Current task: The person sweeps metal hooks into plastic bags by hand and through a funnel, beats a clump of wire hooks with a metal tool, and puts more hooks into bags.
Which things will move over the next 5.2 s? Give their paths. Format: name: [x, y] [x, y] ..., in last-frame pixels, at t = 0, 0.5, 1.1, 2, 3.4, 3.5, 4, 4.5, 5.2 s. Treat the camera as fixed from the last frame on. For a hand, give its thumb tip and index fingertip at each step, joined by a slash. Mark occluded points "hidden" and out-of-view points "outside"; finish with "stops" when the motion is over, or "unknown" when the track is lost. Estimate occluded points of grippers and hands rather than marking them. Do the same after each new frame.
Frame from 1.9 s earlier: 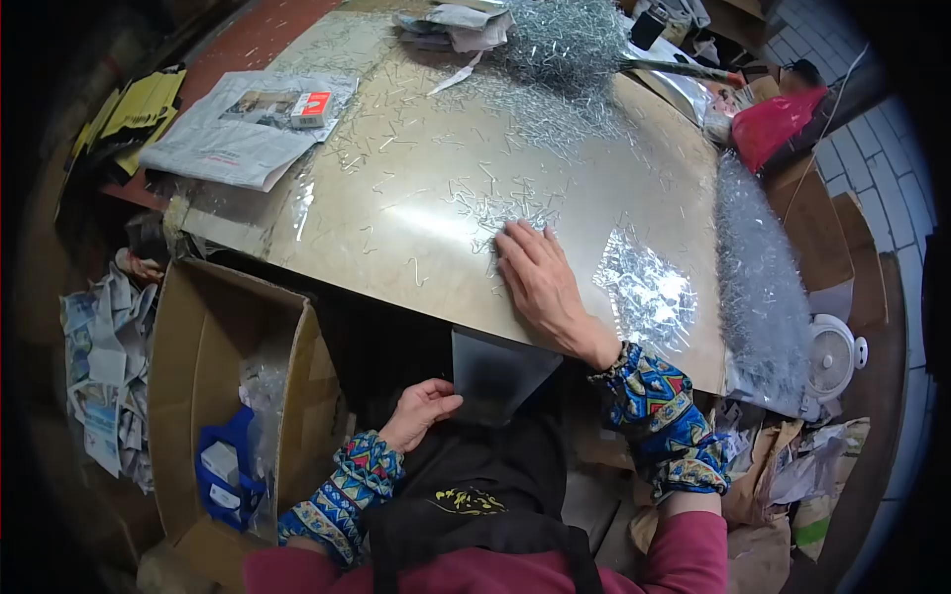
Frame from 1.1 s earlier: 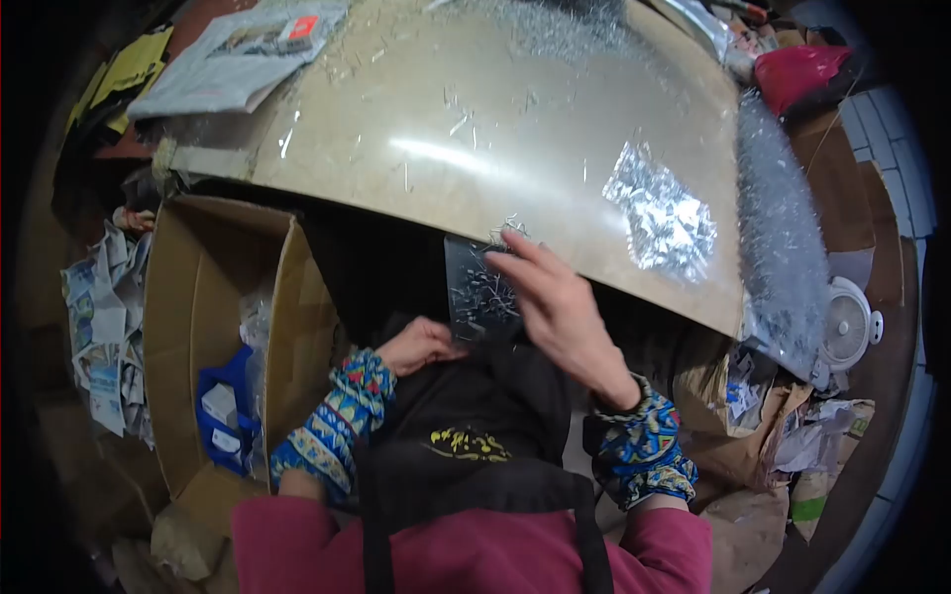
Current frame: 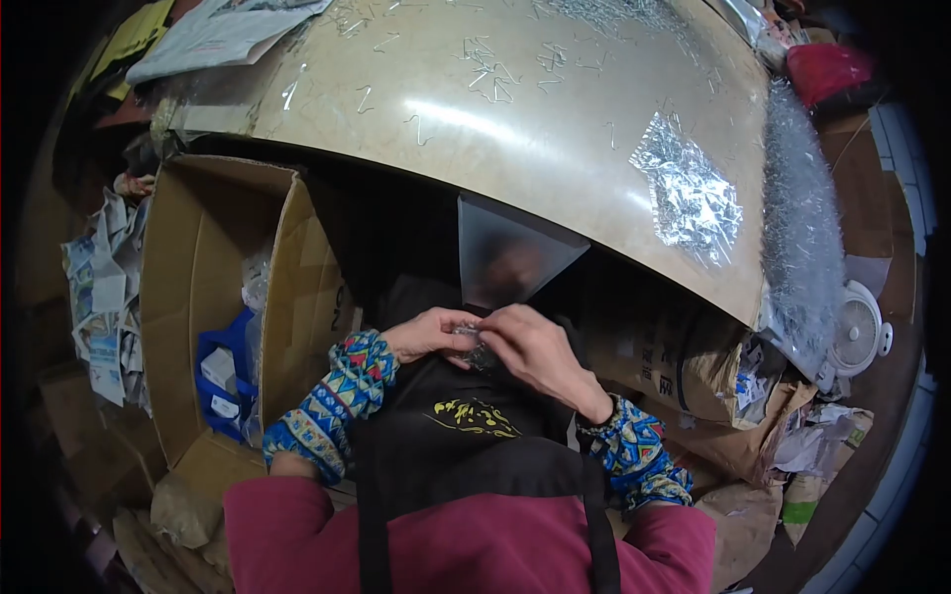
small clear plastic bag: [475, 345] [473, 300] [656, 181] hidden hidden hidden hidden hidden hidden
small clear plastic bag: hidden hidden hidden [311, 120] [376, 236] [416, 258] [460, 308] [472, 359] [485, 315]
left hand: [473, 341]/[488, 329] [475, 303]/[496, 265] [502, 209]/[514, 179] [351, 153]/[346, 119] [358, 184]/[369, 170] [392, 211]/[401, 198] [440, 273]/[442, 259] [452, 329]/[447, 329] [461, 295]/[456, 277]
right hand: [492, 341]/[487, 321] [496, 335]/[498, 306] [659, 182]/[661, 192] [390, 177]/[382, 118] [423, 222]/[422, 209] [453, 236]/[450, 230] [506, 282]/[507, 280] [510, 346]/[509, 341] [544, 166]/[538, 163]

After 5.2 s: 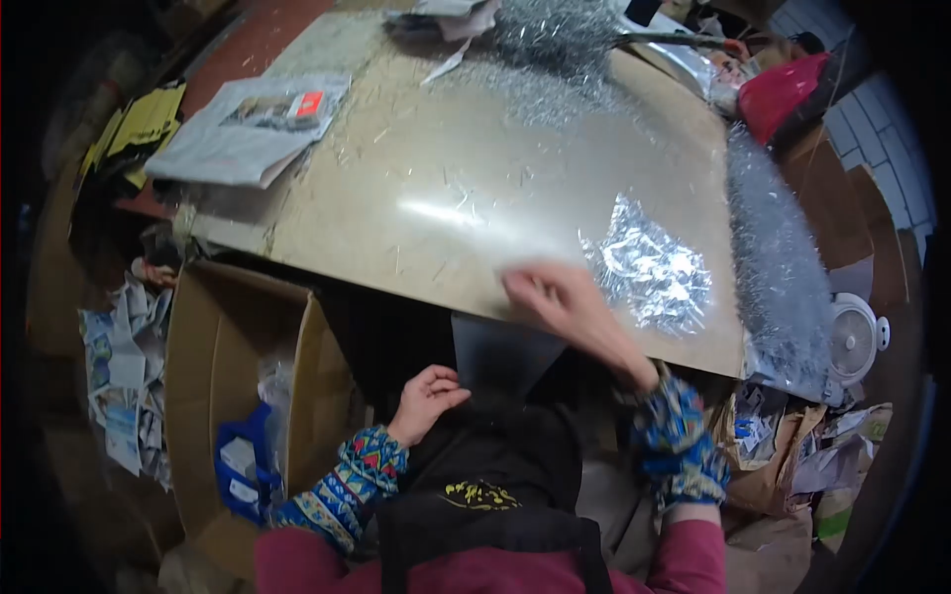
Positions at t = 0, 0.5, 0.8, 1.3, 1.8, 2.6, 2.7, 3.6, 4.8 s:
left hand: [462, 394]/[457, 379] [464, 389]/[467, 378] [464, 384]/[476, 381] [475, 414]/[485, 404] [478, 415]/[487, 402] [477, 406]/[488, 401] [475, 406]/[486, 401] [475, 411]/[485, 407] [477, 419]/[491, 406]
right hand: [516, 286]/[513, 282] [487, 161]/[495, 138] [422, 191]/[441, 152] [465, 305]/[468, 268] [503, 396]/[487, 375] [518, 366]/[501, 347] [514, 375]/[498, 354] [493, 383]/[489, 375] [499, 374]/[504, 367]

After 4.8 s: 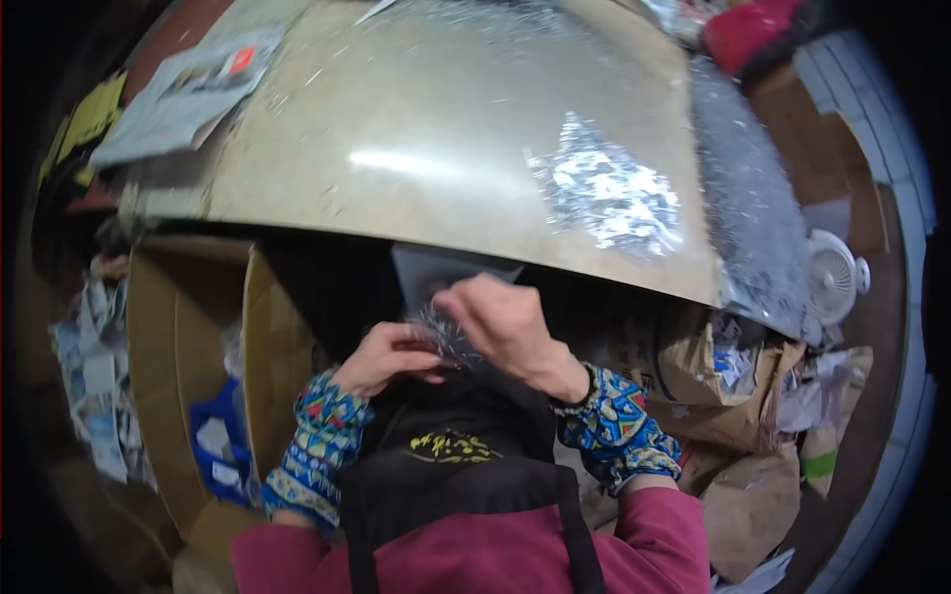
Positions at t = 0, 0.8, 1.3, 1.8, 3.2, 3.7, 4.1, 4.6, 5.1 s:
small clear plastic bag: [443, 336] [565, 140] hidden hidden hidden hidden hidden hidden hidden
small clear plastic bag: hidden hidden [310, 179] [436, 354] [455, 390] [450, 352] [454, 351] [452, 342] [447, 346]
left hand: [434, 358]/[448, 343] [425, 166]/[425, 148] [316, 225]/[313, 194] [411, 318]/[417, 317] [434, 382]/[425, 374] [420, 349]/[415, 343] [423, 339]/[412, 322] [429, 337]/[432, 326] [425, 330]/[432, 323]
right hand: [447, 302]/[453, 294] [553, 167]/[542, 149] [439, 244]/[422, 213] [444, 320]/[443, 308] [470, 382]/[471, 376] [488, 355]/[480, 345] [441, 284]/[440, 278] [367, 65]/[375, 45] [338, 126]/[327, 106]

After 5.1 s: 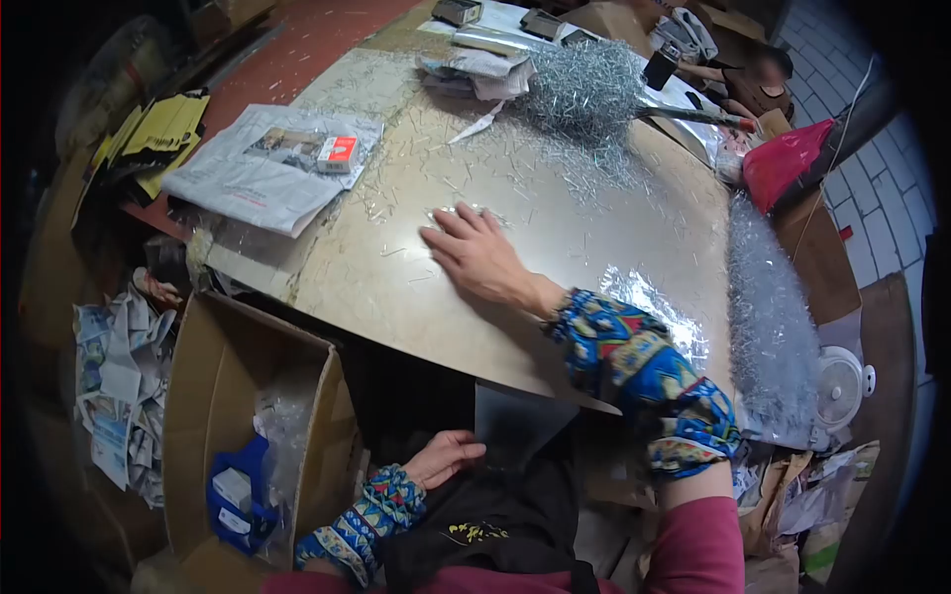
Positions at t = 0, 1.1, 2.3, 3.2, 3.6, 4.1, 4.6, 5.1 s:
small clear plastic bag: [498, 463] [502, 475] [479, 488] [500, 456] [631, 321] hidden hidden hidden
stack of filled hook bags: [654, 304] [654, 304] [654, 304] [654, 304] [654, 304] [656, 344] [661, 338] [645, 324]
left hand: [481, 448]/[486, 442] [484, 473]/[496, 463] [474, 498]/[490, 474] [511, 473]/[522, 452] [502, 411]/[513, 389] [616, 354]/[640, 281] [644, 370]/[673, 299] [629, 352]/[647, 259]
right hand: [436, 257]/[427, 232] [480, 346]/[480, 319] [521, 478]/[522, 452] [513, 458]/[527, 436] [645, 309]/[647, 321] [710, 348]/[703, 360] [655, 359]/[678, 327] [671, 361]/[673, 321]

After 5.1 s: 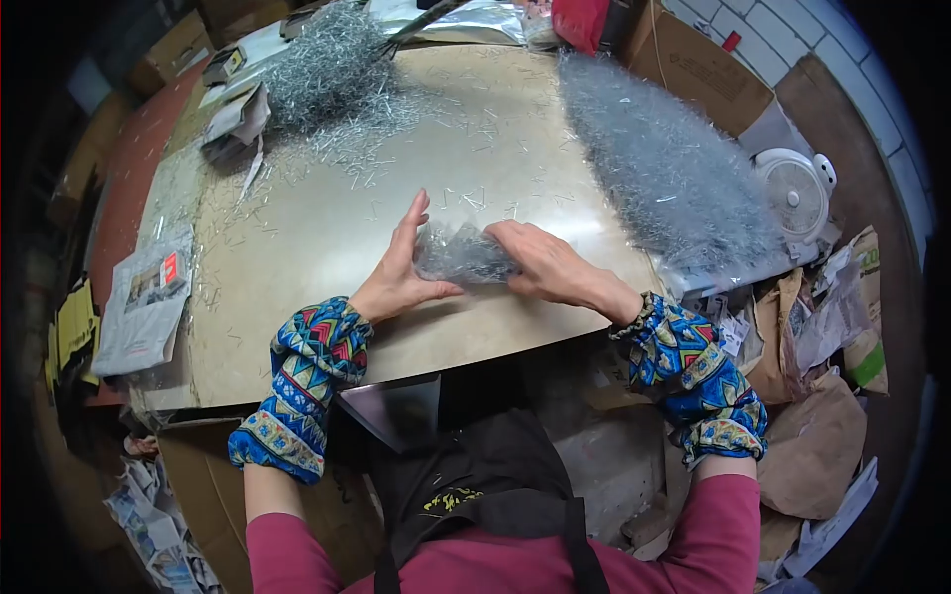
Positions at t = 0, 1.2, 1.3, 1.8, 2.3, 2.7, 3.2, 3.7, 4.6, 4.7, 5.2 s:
stack of filled hook bags: [464, 255] [482, 270] [484, 271] [503, 274] [496, 276] [648, 278] [680, 247] hidden hidden hidden hidden
left hand: [457, 294]/[420, 193] [478, 300]/[480, 236] [487, 294]/[493, 245] [494, 301]/[500, 256] [493, 294]/[497, 254] [645, 300]/[657, 264] [686, 273]/[711, 247] [616, 164]/[576, 153] [633, 199]/[597, 190] [642, 204]/[605, 192] [640, 199]/[596, 195]
right hand: [517, 276]/[492, 235] [515, 290]/[490, 221] [511, 292]/[486, 217] [575, 218]/[541, 219] [667, 283]/[668, 276] [690, 253]/[674, 252] [752, 231]/[739, 222] [692, 251]/[714, 232] [720, 261]/[730, 245] [726, 255]/[739, 244] [750, 288]/[751, 276]

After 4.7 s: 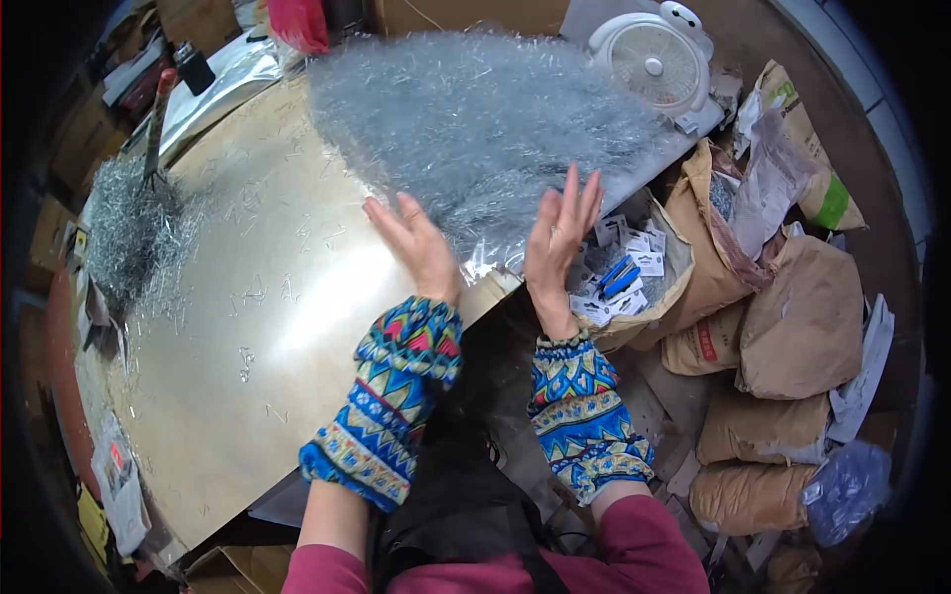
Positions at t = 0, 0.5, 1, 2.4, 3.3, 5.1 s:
metal fork tool with red-tipped handle: [157, 125] [157, 125] [157, 125] [157, 125] [178, 113] [93, 154]
folded newspaper pad: [100, 315] [100, 315] [100, 315] [100, 315] [94, 330] [84, 382]
tangled clump of wire hooks: [129, 227] [129, 227] [129, 227] [129, 227] [129, 227] [99, 311]
left hand: [402, 198]/[373, 201] [378, 203]/[358, 215] [378, 544]/[380, 530] [208, 518]/[215, 521] [73, 324]/[82, 316] [82, 401]/[74, 386]
right hand: [549, 193]/[572, 166] [613, 215]/[615, 193] [424, 425]/[436, 418] [294, 546]/[288, 537] [125, 132]/[153, 107] unknown

